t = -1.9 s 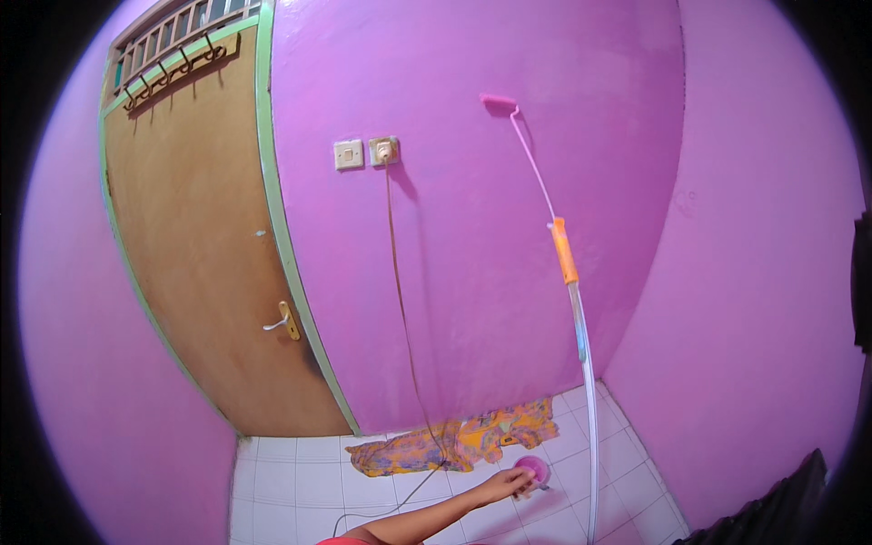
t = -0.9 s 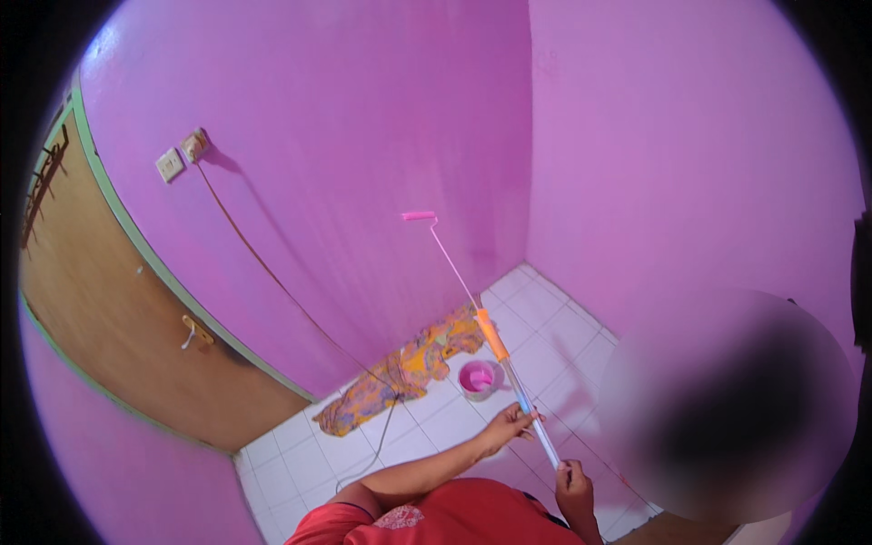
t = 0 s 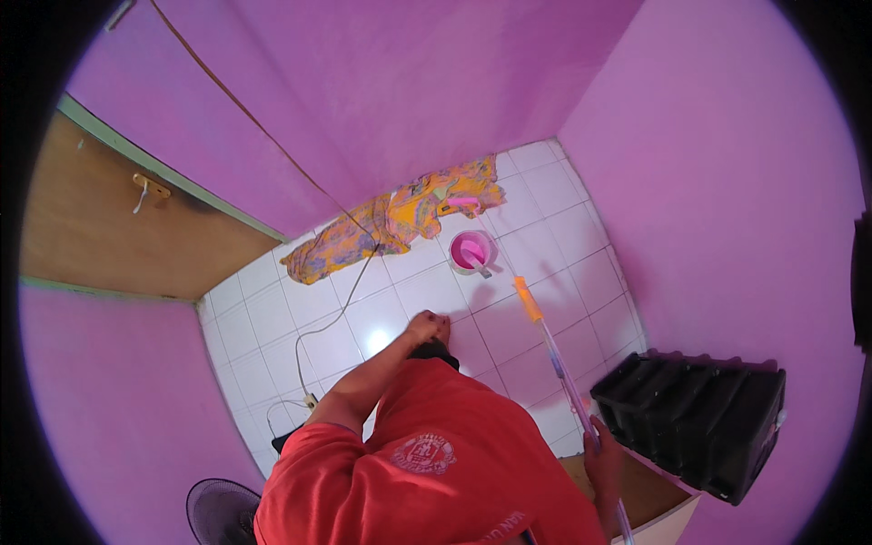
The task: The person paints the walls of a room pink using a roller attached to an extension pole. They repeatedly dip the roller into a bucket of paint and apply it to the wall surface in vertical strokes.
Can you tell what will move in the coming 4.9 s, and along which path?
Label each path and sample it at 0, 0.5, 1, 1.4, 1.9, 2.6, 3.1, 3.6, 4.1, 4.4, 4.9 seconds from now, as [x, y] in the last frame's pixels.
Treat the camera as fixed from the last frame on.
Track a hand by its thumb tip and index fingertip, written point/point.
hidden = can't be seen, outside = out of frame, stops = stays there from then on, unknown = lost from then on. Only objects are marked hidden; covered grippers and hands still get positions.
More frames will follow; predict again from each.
paint roller on extension pole: [531, 308] [538, 292] [515, 281] [503, 274] [510, 274] [506, 269] [501, 266] [506, 272] [510, 276] [506, 274] [504, 272]
left hand: [442, 317]/[438, 322] [391, 327]/[390, 335] [398, 312]/[398, 320] stops
right hand: [588, 435]/[594, 419] [627, 391]/[627, 373] [583, 346]/[583, 334] [562, 336]/[565, 324] [575, 339]/[576, 326] [571, 331]/[572, 319] [562, 325]/[563, 312] [568, 331]/[567, 319] [575, 336]/[575, 324] [570, 340]/[571, 328] [567, 334]/[567, 323]

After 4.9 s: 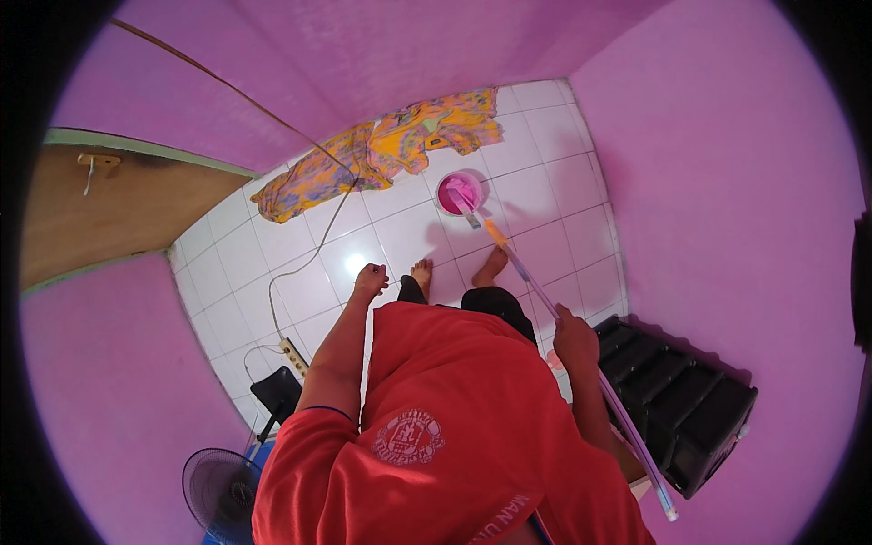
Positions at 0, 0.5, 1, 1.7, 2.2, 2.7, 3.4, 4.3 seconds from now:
paint roller on extension pole: [500, 240] [497, 237] [506, 247] [501, 240] [515, 236] [537, 222] [554, 208] [574, 206]
left hand: [383, 265]/[382, 273] [384, 268]/[380, 274] [384, 265]/[381, 271] [381, 271]/[378, 277] [377, 268]/[376, 278] [401, 285]/[400, 295] [427, 311]/[428, 319] [431, 315]/[432, 323]
right hand: [560, 321]/[561, 307] [549, 315]/[551, 301] [564, 329]/[565, 313] [571, 323]/[572, 308] [600, 306]/[598, 291] [632, 261]/[626, 246] [643, 209]/[637, 197] [668, 210]/[659, 198]

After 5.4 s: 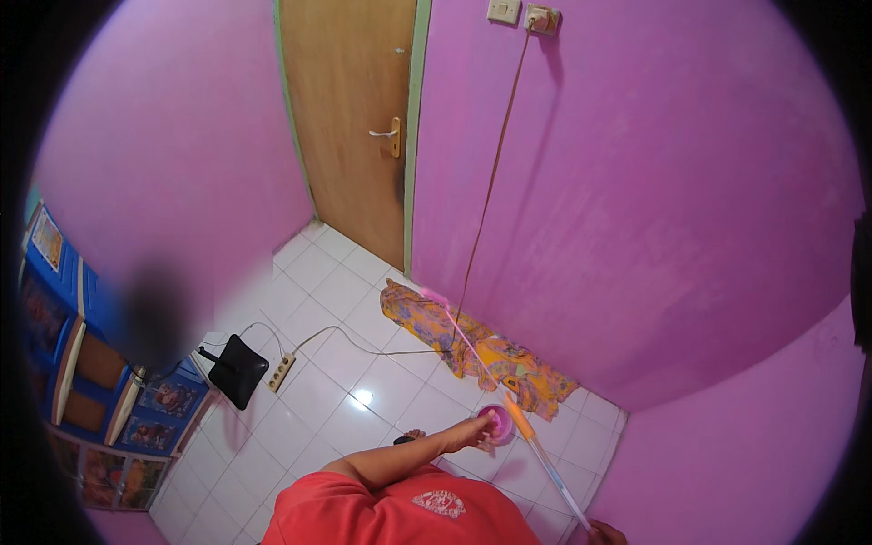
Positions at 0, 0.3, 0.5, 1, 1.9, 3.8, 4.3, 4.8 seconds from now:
paint roller on extension pole: [523, 425] [477, 387] [460, 369] [449, 323] [439, 284] [420, 265] [419, 278] [392, 329]
left hand: [491, 413]/[499, 429] [476, 387]/[489, 397] [458, 370]/[471, 378] [439, 319]/[449, 325] [407, 278]/[427, 282] [393, 259]/[412, 268] [398, 272]/[415, 282] [381, 325]/[390, 334]
right hand: [592, 532]/[590, 520] [544, 514]/[544, 505] [514, 506]/[513, 502] [446, 481]/[450, 475] [355, 426]/[368, 421] [322, 406]/[338, 405] [321, 408]/[338, 409] [304, 428]/[318, 432]

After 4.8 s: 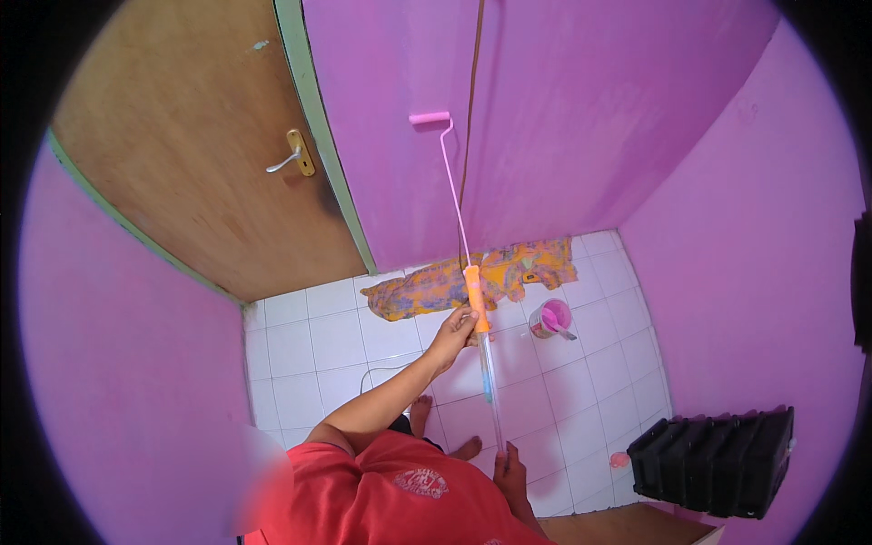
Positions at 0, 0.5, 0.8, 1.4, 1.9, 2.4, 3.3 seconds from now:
paint roller on extension pole: [478, 308] [474, 327] [492, 308] [478, 224] [469, 247] [466, 302] [447, 295]
left hand: [474, 312]/[480, 313] [472, 327]/[477, 331] [488, 316]/[493, 311] [475, 231]/[480, 227] [461, 253]/[470, 252] [462, 307]/[468, 307] [438, 299]/[447, 298]
right hand: [500, 453]/[504, 443] [501, 458]/[506, 451] [513, 458]/[515, 448] [497, 413]/[501, 399] [486, 427]/[493, 413] [492, 457]/[497, 446] [466, 454]/[473, 443]

